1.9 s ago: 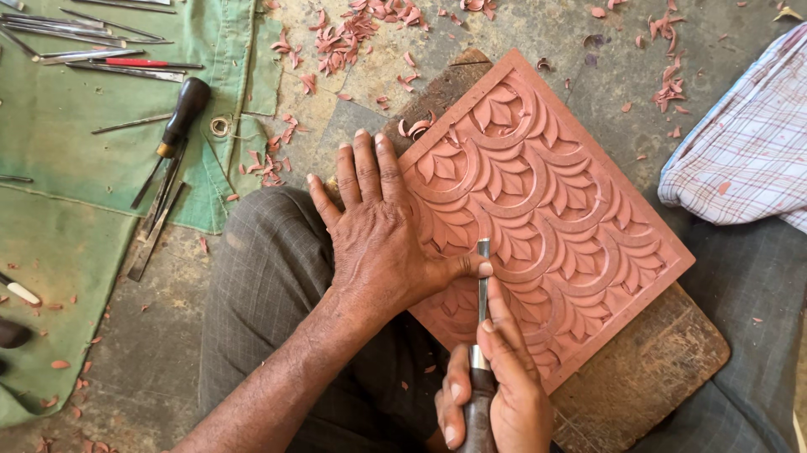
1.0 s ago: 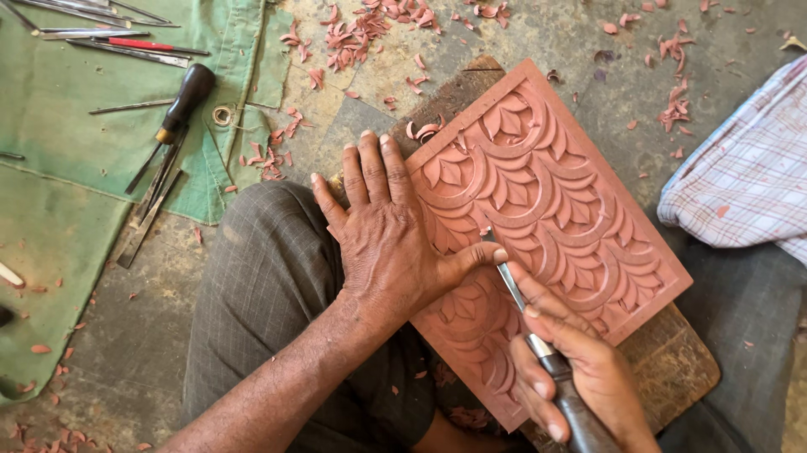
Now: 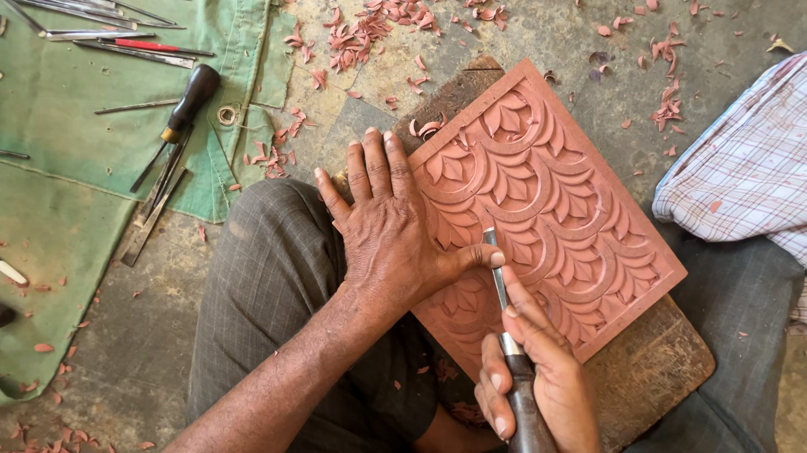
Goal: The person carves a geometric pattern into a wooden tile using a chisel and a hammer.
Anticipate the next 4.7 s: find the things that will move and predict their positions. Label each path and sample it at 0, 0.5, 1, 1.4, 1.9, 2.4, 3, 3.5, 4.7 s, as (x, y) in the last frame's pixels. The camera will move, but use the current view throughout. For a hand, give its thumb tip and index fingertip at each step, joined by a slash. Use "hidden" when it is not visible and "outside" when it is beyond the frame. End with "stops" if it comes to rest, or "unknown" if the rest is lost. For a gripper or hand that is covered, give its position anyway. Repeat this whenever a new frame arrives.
steel chisel with dark wooden handle: (511, 345) (536, 333) (549, 320) (535, 337) (550, 318) (551, 325) (551, 321) (597, 321) (591, 318)
left hand: (501, 263)/(385, 140) (505, 250)/(380, 136) (501, 240)/(383, 138) (506, 252)/(381, 137) (501, 240)/(384, 138) (502, 244)/(382, 138) (501, 241)/(381, 140) (501, 255)/(380, 139) (494, 273)/(377, 139)
right hand: (518, 320)/(498, 267) (536, 306)/(508, 260) (544, 290)/(505, 248) (533, 312)/(507, 263) (545, 291)/(507, 250) (544, 296)/(514, 254) (546, 294)/(512, 253) (587, 289)/(541, 237) (584, 283)/(535, 230)

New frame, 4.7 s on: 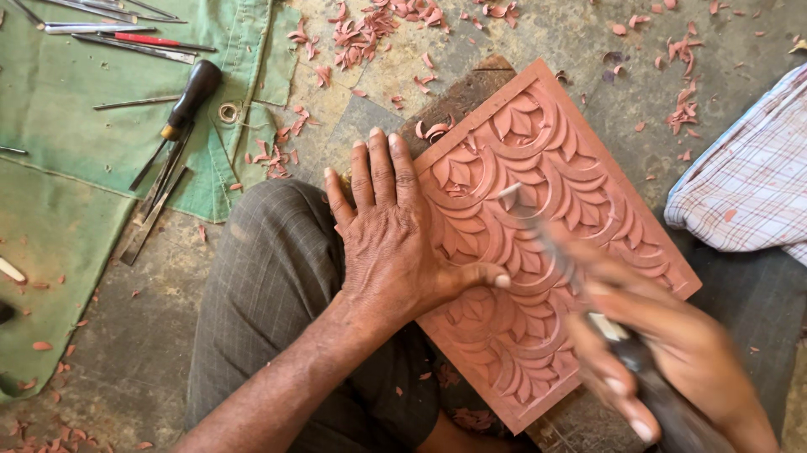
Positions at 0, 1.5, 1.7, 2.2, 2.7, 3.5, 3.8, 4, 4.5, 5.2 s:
steel chisel with dark wooden handle: (608, 328) (539, 348) (535, 351) (564, 364) (480, 389) (470, 374) (466, 370) (467, 367) (471, 368) (483, 356)
left hand: (506, 280)/(387, 142) (510, 261)/(385, 152) (509, 264)/(384, 152) (487, 303)/(379, 161) (491, 305)/(383, 162) (484, 292)/(380, 161) (488, 289)/(379, 160) (492, 287)/(380, 161) (491, 289)/(384, 159) (496, 278)/(379, 159)
right hand: (601, 292)/(549, 237) (542, 319)/(511, 267) (541, 324)/(512, 271) (575, 335)/(550, 273) (495, 364)/(486, 307) (487, 350)/(483, 294) (485, 345)/(482, 291) (489, 342)/(485, 288) (489, 346)/(488, 288) (500, 333)/(490, 278)

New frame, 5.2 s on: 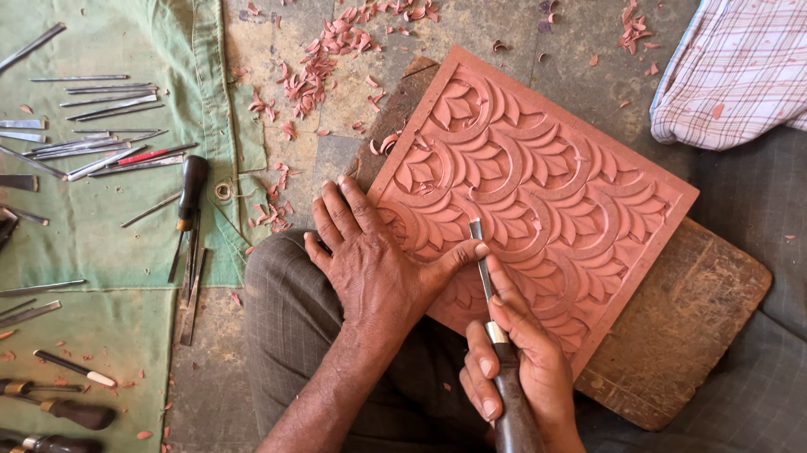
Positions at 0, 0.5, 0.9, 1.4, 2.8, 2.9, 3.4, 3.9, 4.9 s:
steel chisel with dark wooden handle: (497, 332) (490, 342) (503, 328) (497, 338) (524, 317) (541, 324) (649, 370) (659, 376) (538, 436)
left hand: (484, 253)/(340, 181) (483, 258)/(338, 181) (482, 247)/(333, 182) (483, 253)/(332, 182) (456, 228)/(326, 190) (451, 234)/(327, 199) (464, 304)/(362, 251) (462, 377)/(427, 309) (510, 298)/(459, 209)
right hand: (504, 304)/(484, 254) (497, 314)/(484, 264) (508, 299)/(483, 250) (502, 309)/(486, 261) (527, 292)/(491, 234) (547, 293)/(509, 236) (670, 352)/(622, 299) (669, 365)/(638, 335) (552, 427)/(524, 375)

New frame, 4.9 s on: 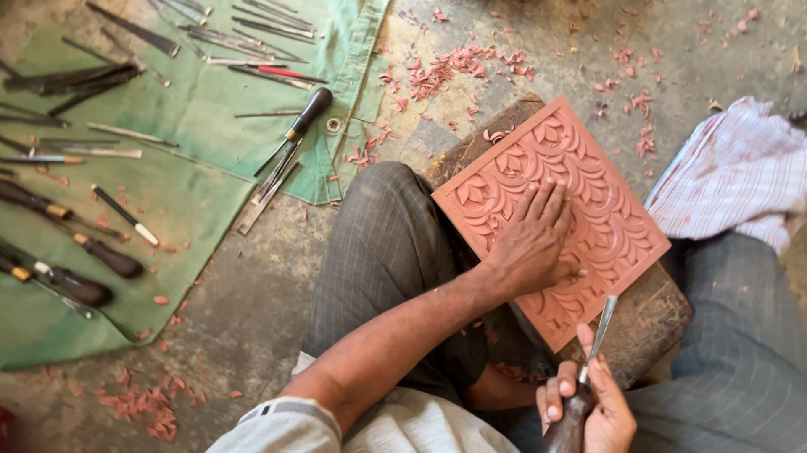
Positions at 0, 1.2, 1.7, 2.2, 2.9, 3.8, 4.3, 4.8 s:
steel chisel with dark wooden handle: (585, 376) (559, 357) (593, 358) (532, 333) (536, 325) (553, 317) (538, 328) (539, 321)
left hand: (583, 269)/(565, 195) (511, 233)/(470, 150) (541, 338)/(548, 299) (543, 275)/(479, 173) (542, 275)/(474, 172) (546, 257)/(469, 167) (544, 279)/(469, 175) (540, 277)/(467, 177)
right hand: (600, 368)/(580, 330) (574, 345)/(555, 311) (608, 345)/(590, 310) (551, 318)/(539, 289) (552, 310)/(536, 281) (556, 293)/(545, 263) (552, 312)/(539, 282) (554, 305)/(539, 276)

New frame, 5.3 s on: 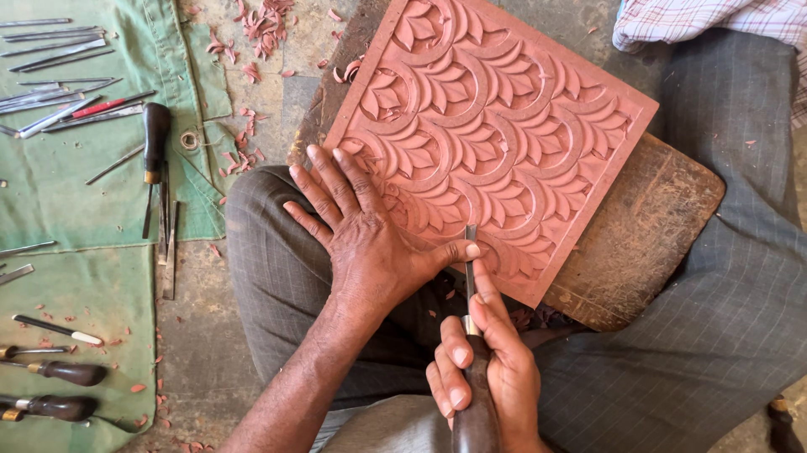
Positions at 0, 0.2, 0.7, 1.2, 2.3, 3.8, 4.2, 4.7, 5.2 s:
steel chisel with dark wooden handle: (473, 325) (475, 325) (506, 304) (473, 332) (494, 317) (478, 326) (492, 321) (480, 323) (508, 316)
left hand: (473, 252)/(336, 156) (473, 245)/(334, 156) (475, 228)/(325, 156) (475, 249)/(332, 157) (479, 234)/(329, 154) (475, 241)/(331, 158) (477, 237)/(329, 157) (476, 237)/(330, 157) (480, 232)/(327, 157)
right hand: (484, 303)/(472, 254) (483, 302)/(473, 251) (502, 284)/(482, 237) (483, 311)/(479, 255) (500, 293)/(481, 243) (482, 300)/(476, 249) (494, 296)/(480, 245) (487, 299)/(479, 247) (507, 290)/(485, 241)

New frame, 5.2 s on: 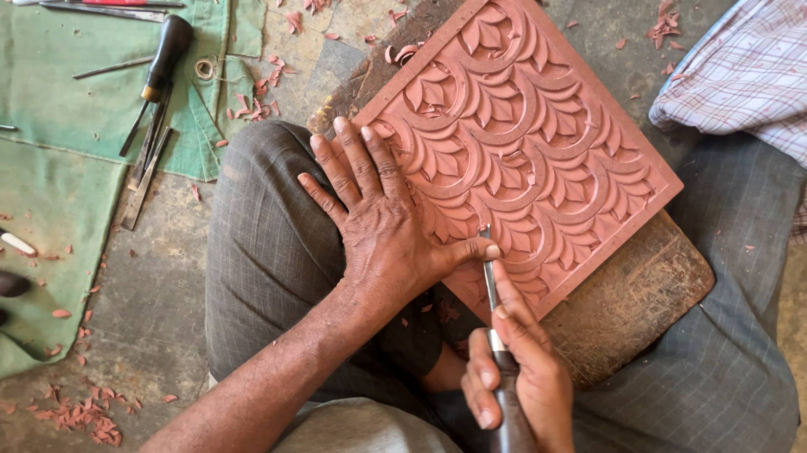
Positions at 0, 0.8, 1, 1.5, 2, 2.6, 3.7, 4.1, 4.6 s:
steel chisel with dark wooden handle: (498, 340) (502, 346) (469, 346) (484, 339) (523, 324) (478, 339) (513, 323) (538, 296) (479, 334)
left hand: (493, 252)/(362, 134) (486, 267)/(364, 135) (486, 261)/(364, 136) (488, 254)/(360, 136) (494, 244)/(358, 135) (485, 258)/(357, 136) (491, 239)/(353, 131) (487, 248)/(355, 132) (484, 250)/(355, 132)
right hand: (506, 315)/(492, 261) (519, 319)/(506, 265) (485, 322)/(483, 271) (492, 314)/(485, 262) (523, 298)/(492, 252) (489, 313)/(484, 260) (513, 300)/(487, 252) (533, 272)/(503, 221) (490, 307)/(482, 251)

